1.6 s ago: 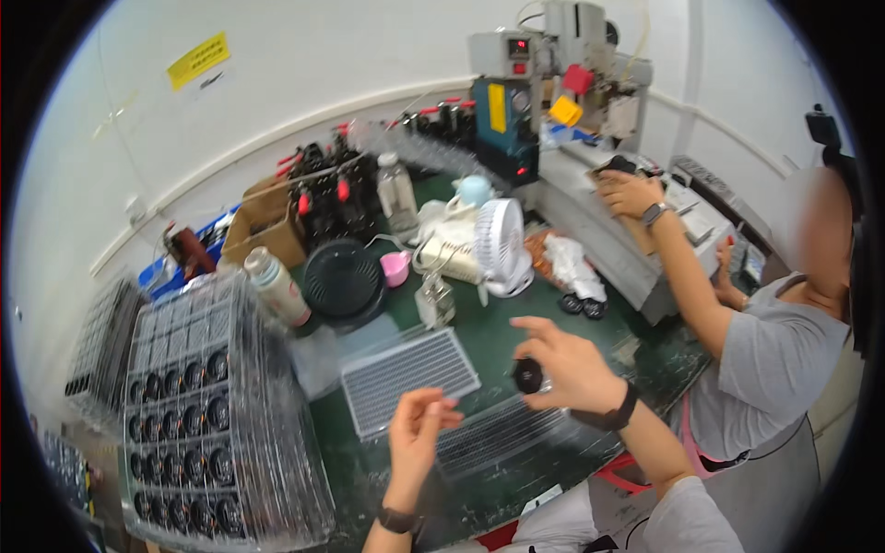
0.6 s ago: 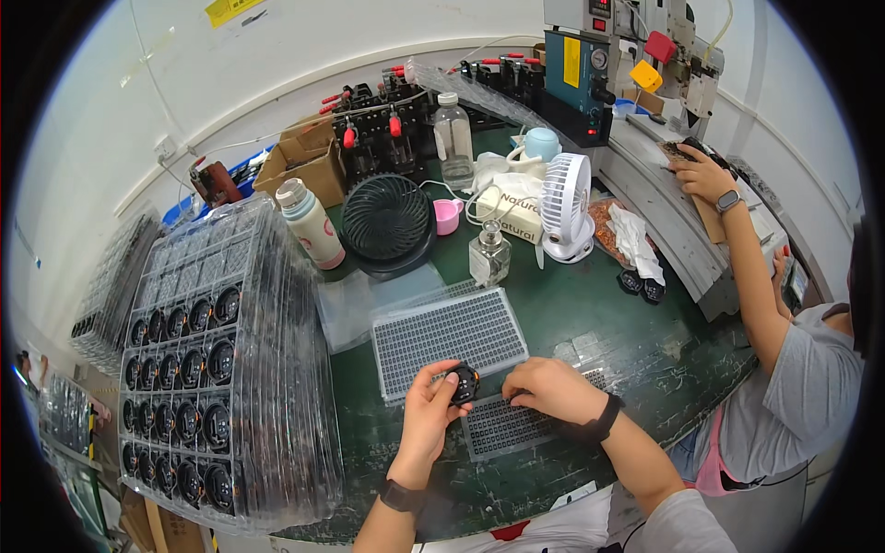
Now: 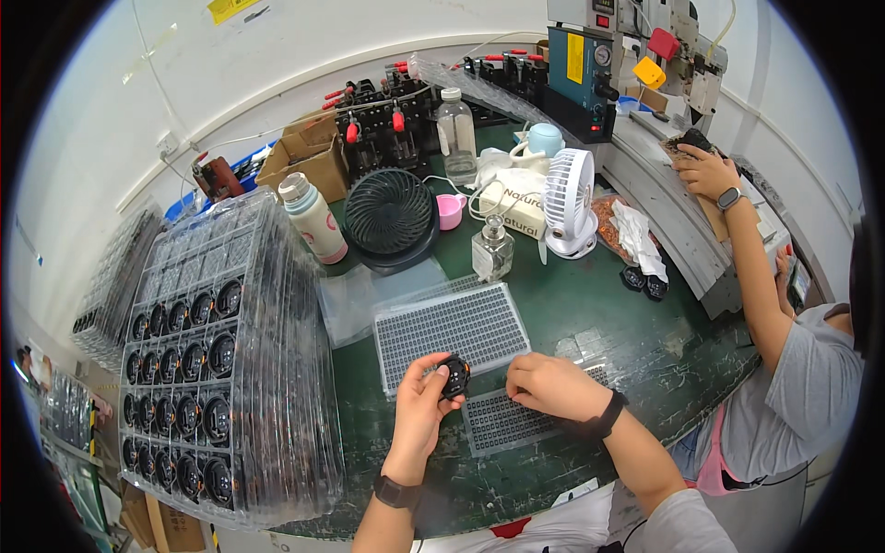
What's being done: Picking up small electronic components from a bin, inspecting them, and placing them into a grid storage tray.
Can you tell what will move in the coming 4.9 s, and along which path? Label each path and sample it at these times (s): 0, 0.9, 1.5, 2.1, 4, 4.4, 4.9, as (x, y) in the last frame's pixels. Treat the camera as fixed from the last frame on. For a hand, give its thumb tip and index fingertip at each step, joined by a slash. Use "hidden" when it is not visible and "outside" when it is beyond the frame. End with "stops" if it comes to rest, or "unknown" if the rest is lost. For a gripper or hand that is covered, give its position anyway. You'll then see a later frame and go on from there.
round black watch case: (451, 376) (457, 398) (461, 412) (457, 411) (470, 407) (477, 400) (481, 398)
left hand: (443, 368)/(447, 357) (447, 386)/(459, 367) (454, 396)/(466, 378) (452, 396)/(460, 381) (458, 393)/(468, 377) (468, 386)/(474, 372) (473, 383)/(482, 370)
right hand: (519, 397)/(519, 392) (524, 382)/(517, 383) (522, 400)/(514, 387) (526, 404)/(518, 389) (518, 406)/(520, 390) (515, 394)/(514, 380) (510, 395)/(501, 387)

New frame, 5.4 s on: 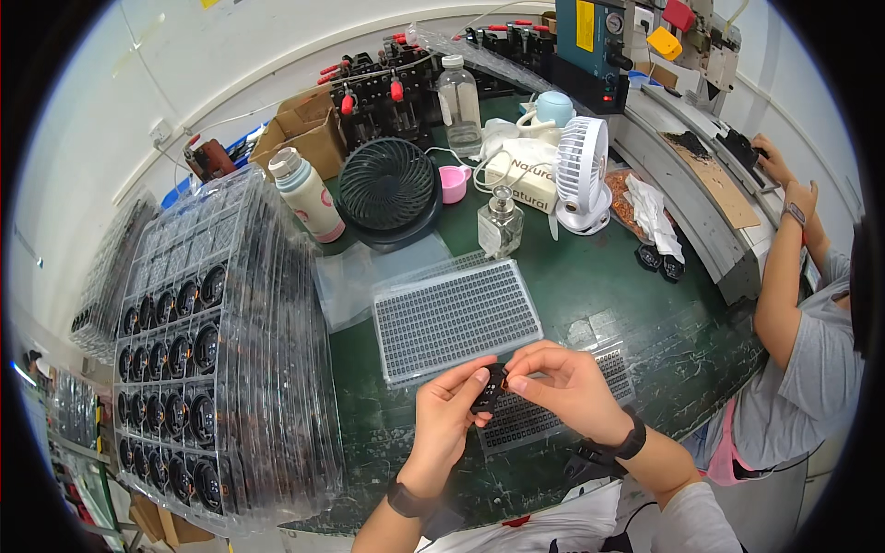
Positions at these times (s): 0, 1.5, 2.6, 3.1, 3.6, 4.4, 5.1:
round black watch case: (489, 388) (488, 389) (486, 395) (471, 381) (422, 407) (428, 464) hidden
round black watch case: hidden hidden hidden hidden (699, 378) (687, 365) (434, 368)
left hand: (482, 371)/(491, 358) (479, 370)/(487, 355) (479, 373)/(484, 351) (470, 352)/(471, 330) (420, 386)/(409, 374) unknown
right hand: (516, 384)/(509, 375) (517, 393)/(524, 379) (515, 398)/(530, 382) (518, 371)/(521, 357) (515, 401)/(511, 389) (684, 386)/(674, 346) (476, 384)/(470, 333)

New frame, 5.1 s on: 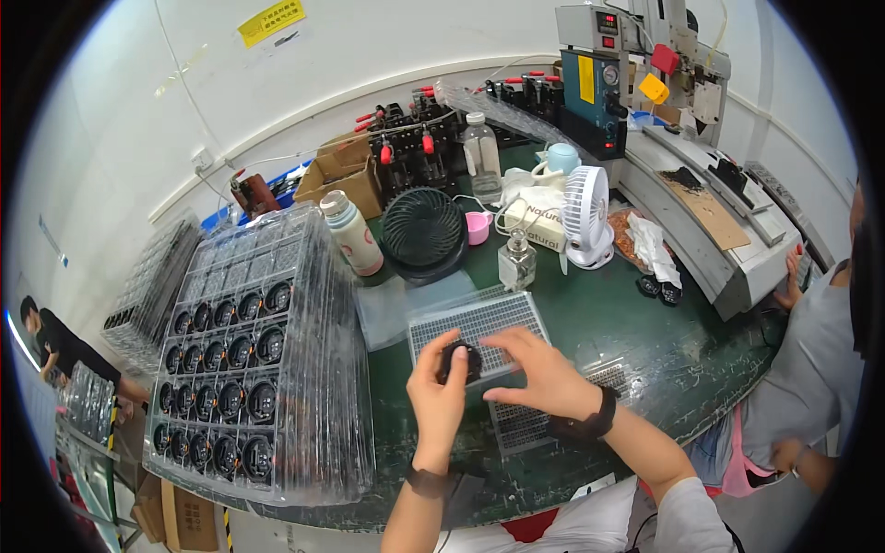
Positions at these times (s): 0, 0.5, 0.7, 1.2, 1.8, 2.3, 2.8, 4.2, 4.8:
round black watch case: (460, 364) (464, 364) (469, 364) (491, 368) (490, 372) (489, 373) (489, 372) (437, 414) (463, 420)
left hand: (460, 350)/(452, 334) (463, 351)/(460, 345) (466, 353)/(466, 347) (484, 361)/(489, 357) (487, 362)/(491, 358) (488, 362)/(490, 357) (485, 360)/(485, 353) (430, 410)/(423, 398) (453, 441)/(443, 401)
right hand: (493, 388)/(488, 344) (499, 400)/(500, 395) (500, 402)/(505, 395) (513, 373)/(509, 370) (512, 377)/(508, 370) (511, 379)/(510, 370) (511, 381)/(519, 368) (504, 377)/(498, 372) (484, 396)/(482, 394)

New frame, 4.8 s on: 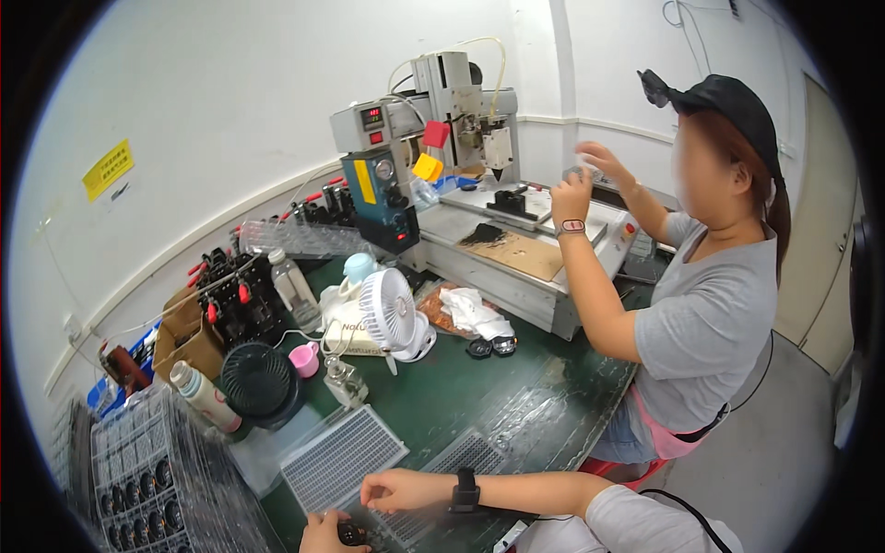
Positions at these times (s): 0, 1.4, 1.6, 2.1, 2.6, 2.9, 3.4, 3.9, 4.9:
clear strip of small black stickers: (449, 467) (449, 467) (449, 467) (458, 459) (425, 494) (419, 500) (389, 472) (388, 467) (409, 491)
left hand: (366, 549)/(339, 519) (362, 541)/(332, 510) (365, 545)/(332, 509) (377, 512)/(357, 492) (390, 510)/(371, 493) (395, 510)/(380, 492) (347, 500)/(334, 491) (341, 495)/(336, 494) (375, 499)/(366, 494)
right hand: (368, 505)/(367, 503) (375, 508)/(373, 503) (371, 507)/(369, 502) (383, 495)/(373, 480) (421, 489)/(401, 474) (412, 492)/(395, 480) (426, 439)/(414, 423) (417, 417)/(422, 419) (405, 485)/(402, 474)

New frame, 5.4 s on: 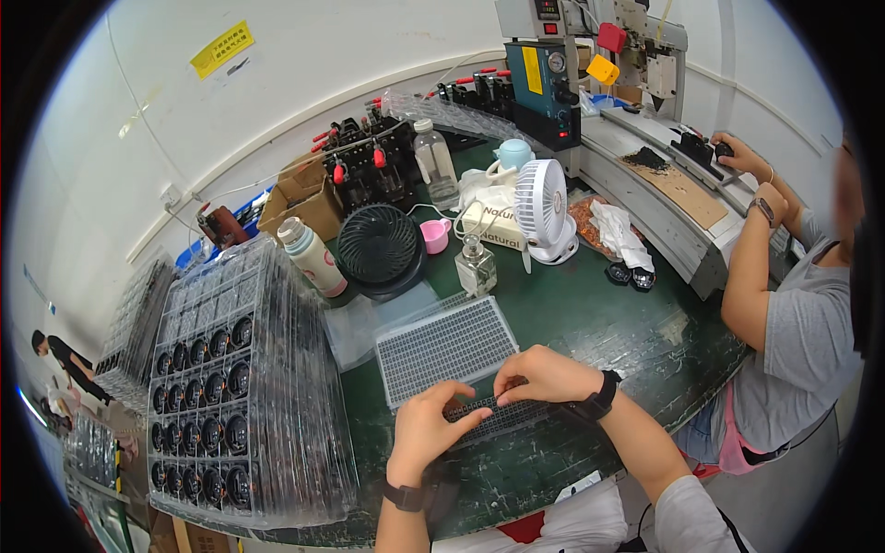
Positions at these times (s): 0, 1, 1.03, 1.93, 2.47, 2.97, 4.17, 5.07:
clear strip of small black stickers: (503, 413) (503, 419) (503, 421) (498, 422) (500, 421) (500, 413) (510, 405) (524, 399)
left hand: (481, 408)/(465, 400) (484, 411)/(470, 398) (487, 411)/(474, 398) (480, 419)/(468, 407) (492, 415)/(480, 407) (491, 409)/(478, 404) (477, 409)/(468, 399) (462, 404)/(457, 401)
right hand: (503, 404)/(503, 392) (506, 404)/(499, 389) (505, 407)/(496, 389) (513, 401)/(514, 388) (510, 404)/(508, 386) (520, 389)/(514, 373) (534, 369)/(536, 361) (556, 359)/(561, 351)

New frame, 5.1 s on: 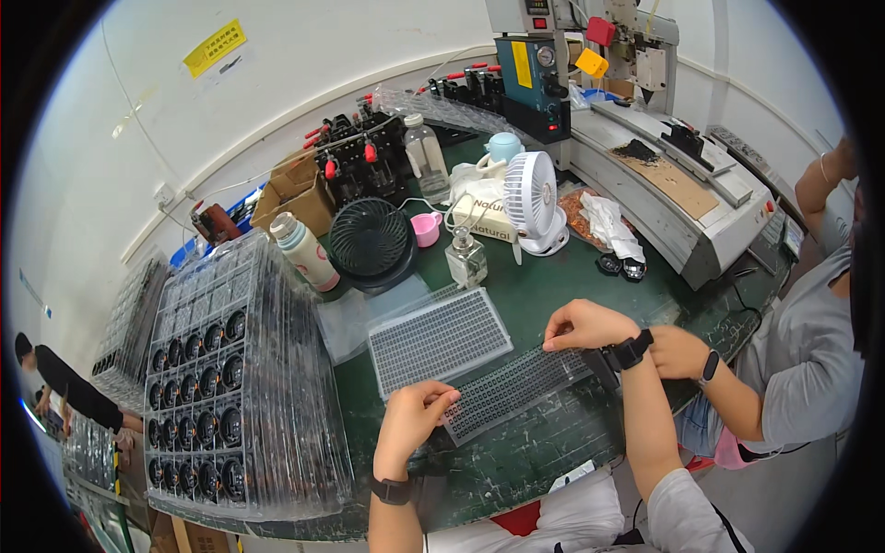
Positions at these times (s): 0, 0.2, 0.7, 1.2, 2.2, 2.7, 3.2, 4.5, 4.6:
round black watch case: hidden (645, 354) (637, 349) (599, 373) (522, 376) (515, 375) stops
clear strip of small black stickers: (516, 388) (519, 390) (539, 385) stops
left hand: (455, 395)/(450, 392) (468, 398)/(449, 387) (469, 403)/(451, 383) (512, 390)/(505, 376) (514, 365)/(519, 358) (511, 362)/(519, 356) stops
right hand: (549, 349)/(553, 342) (547, 352)/(553, 342) (638, 374)/(630, 332) (605, 395)/(593, 354) (578, 346)/(579, 345) (535, 368)/(532, 363) (533, 370)/(531, 367) (531, 372)/(544, 355) (531, 373)/(544, 355)

